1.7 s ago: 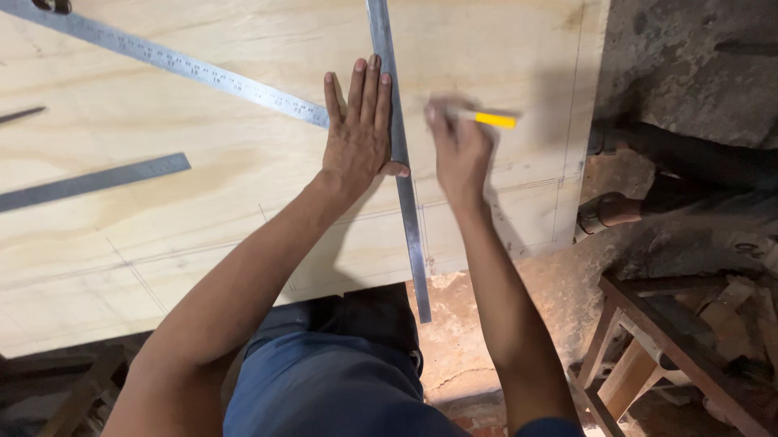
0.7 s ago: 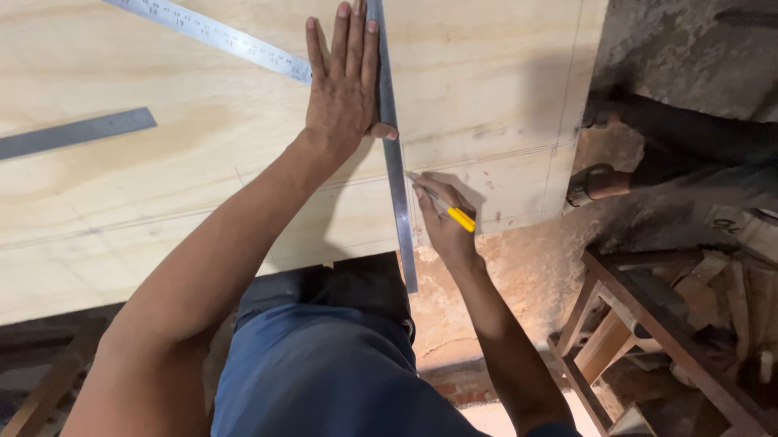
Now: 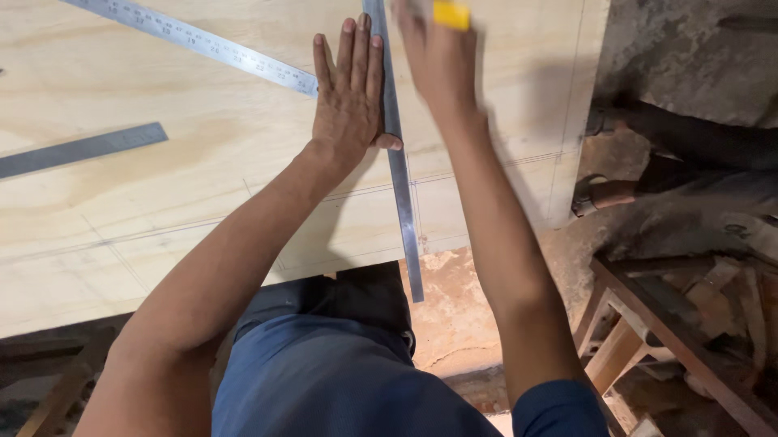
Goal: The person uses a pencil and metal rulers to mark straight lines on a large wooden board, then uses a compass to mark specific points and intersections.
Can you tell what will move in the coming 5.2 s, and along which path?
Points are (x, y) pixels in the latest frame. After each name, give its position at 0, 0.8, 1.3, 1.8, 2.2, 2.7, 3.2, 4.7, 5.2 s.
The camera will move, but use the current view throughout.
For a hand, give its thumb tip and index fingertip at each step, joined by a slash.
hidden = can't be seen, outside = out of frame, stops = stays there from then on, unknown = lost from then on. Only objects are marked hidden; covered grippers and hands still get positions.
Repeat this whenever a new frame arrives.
pen with yellow cap: (440, 11) (453, 222) (448, 207) (441, 215) (439, 212) (439, 216) outside (462, 195) (437, 219)
long metal straightedge: (389, 91) hidden hidden outside outside outside outside hidden (388, 84)
right hand: (404, 12)/(413, 17) (434, 205)/(435, 191) (418, 179)/(424, 173) (415, 180)/(421, 171) (415, 179)/(419, 171) (416, 182)/(420, 176) outside (442, 164)/(446, 153) (417, 188)/(423, 179)

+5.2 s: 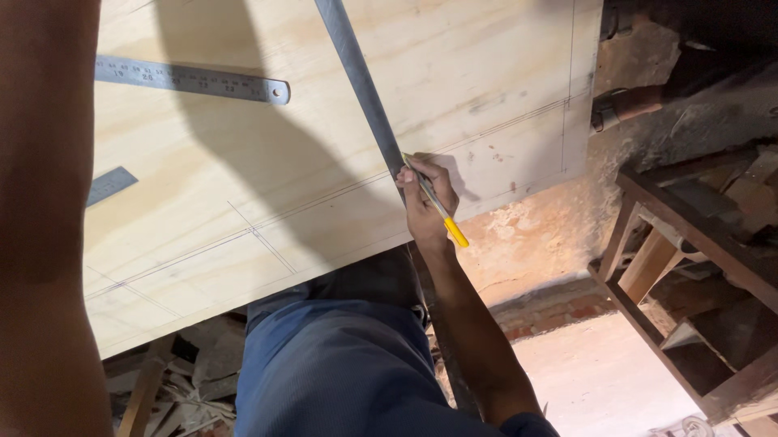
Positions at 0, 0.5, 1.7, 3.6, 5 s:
pen with yellow cap: (435, 202) (453, 180) outside (428, 200) hidden
long metal straightedge: (350, 61) outside outside hidden hidden
long graduated steel ruler: (122, 72) (122, 72) (122, 72) (122, 72) outside
right hand: (407, 172)/(413, 161) (411, 144)/(413, 140) outside (408, 180)/(411, 166) unknown

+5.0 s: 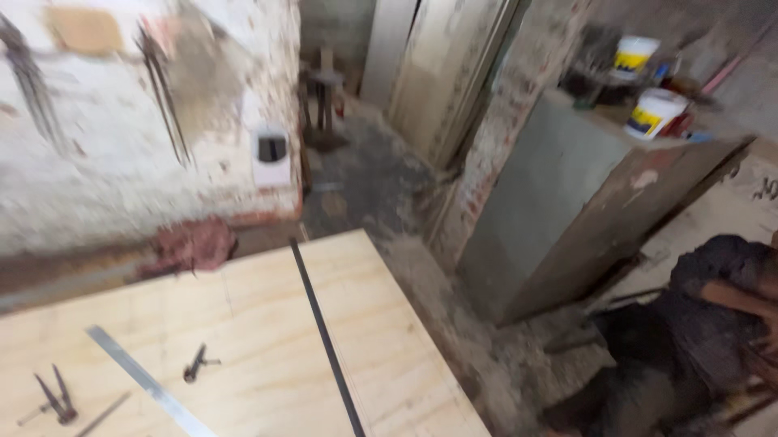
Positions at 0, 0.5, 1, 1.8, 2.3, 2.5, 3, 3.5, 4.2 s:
long metal straightedge: hidden (316, 415) (260, 394) (253, 433) outside outside (249, 426) (247, 386) (248, 388)
long graduated steel ruler: (156, 391) (162, 429) (176, 436) (136, 436) stops
left hand: (298, 430)/(266, 392) outside outside (216, 401)/(197, 373) unknown

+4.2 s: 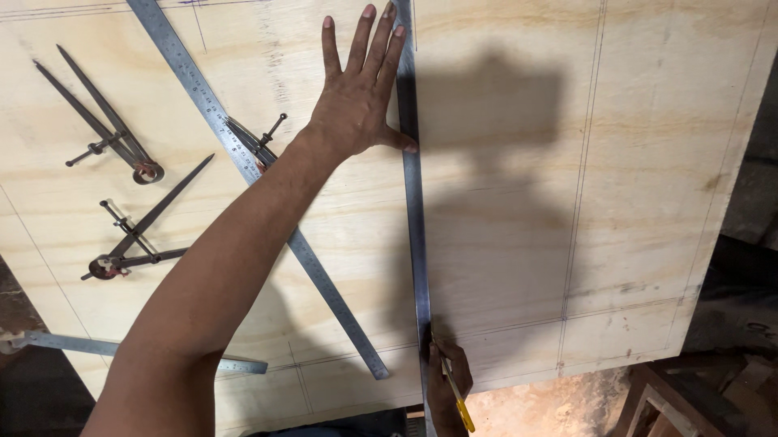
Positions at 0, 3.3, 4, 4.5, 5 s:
pen with yellow cap: (452, 385) (497, 338) (468, 15) (472, 102) (434, 370)
long metal straightedge: (412, 182) (413, 203) (414, 194) (412, 194) (413, 205)
right hand: (433, 347)/(439, 344) (454, 296)/(459, 293) (432, 5)/outside (469, 93)/(446, 86) (417, 368)/(425, 343)

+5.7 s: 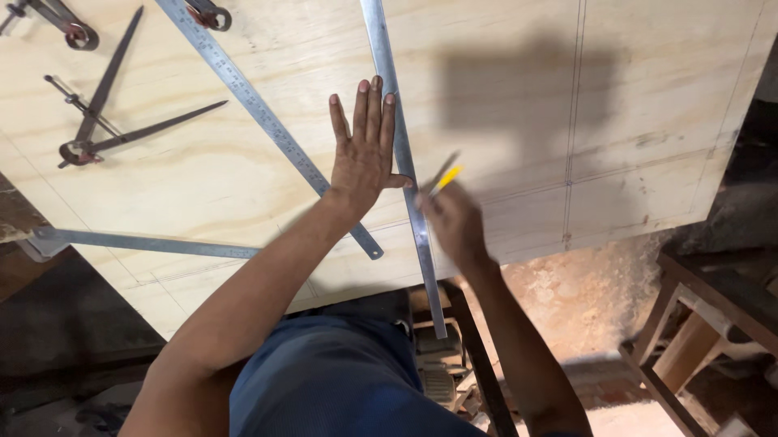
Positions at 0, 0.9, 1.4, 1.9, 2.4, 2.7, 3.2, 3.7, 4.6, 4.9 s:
pen with yellow cap: (442, 183) (462, 237) (461, 229) (458, 282) (456, 334) (428, 432) (489, 411) outside (469, 333) (454, 338)
long metal straightedge: (399, 140) (402, 154) (404, 152) (407, 156) (387, 189) (362, 185) (371, 267) (407, 296) (397, 131) (404, 135)
left hand: (411, 182)/(388, 93) (409, 181)/(388, 92) (410, 182)/(389, 93) (413, 179)/(390, 90) (398, 215)/(375, 139) (352, 296)/(351, 255) (316, 320)/(315, 307) (253, 293)/(264, 275) (307, 290)/(313, 280) (321, 237)/(319, 221)
right hand: (419, 199)/(421, 192) (440, 227)/(440, 215) (435, 215)/(435, 207) unknown

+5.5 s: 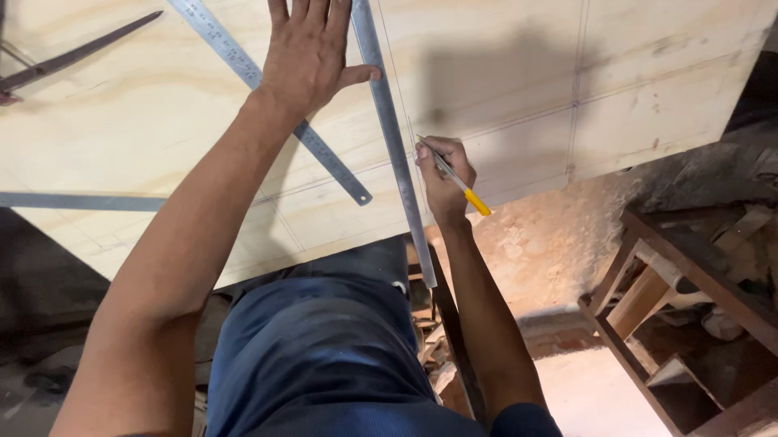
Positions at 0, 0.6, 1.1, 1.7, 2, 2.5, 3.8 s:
pen with yellow cap: (453, 176) (457, 177) (454, 185) (446, 191) (447, 189) (448, 191) outside
long metal straightedge: (376, 75) (383, 78) (384, 63) outside outside outside outside
left hand: (377, 77)/outside (372, 80)/(345, 5) (388, 77)/outside outside outside outside outside
right hand: (422, 148)/(426, 140) (423, 151)/(430, 145) (422, 149)/(427, 143) (419, 153)/(425, 148) (420, 155)/(425, 149) (419, 155)/(424, 149) outside

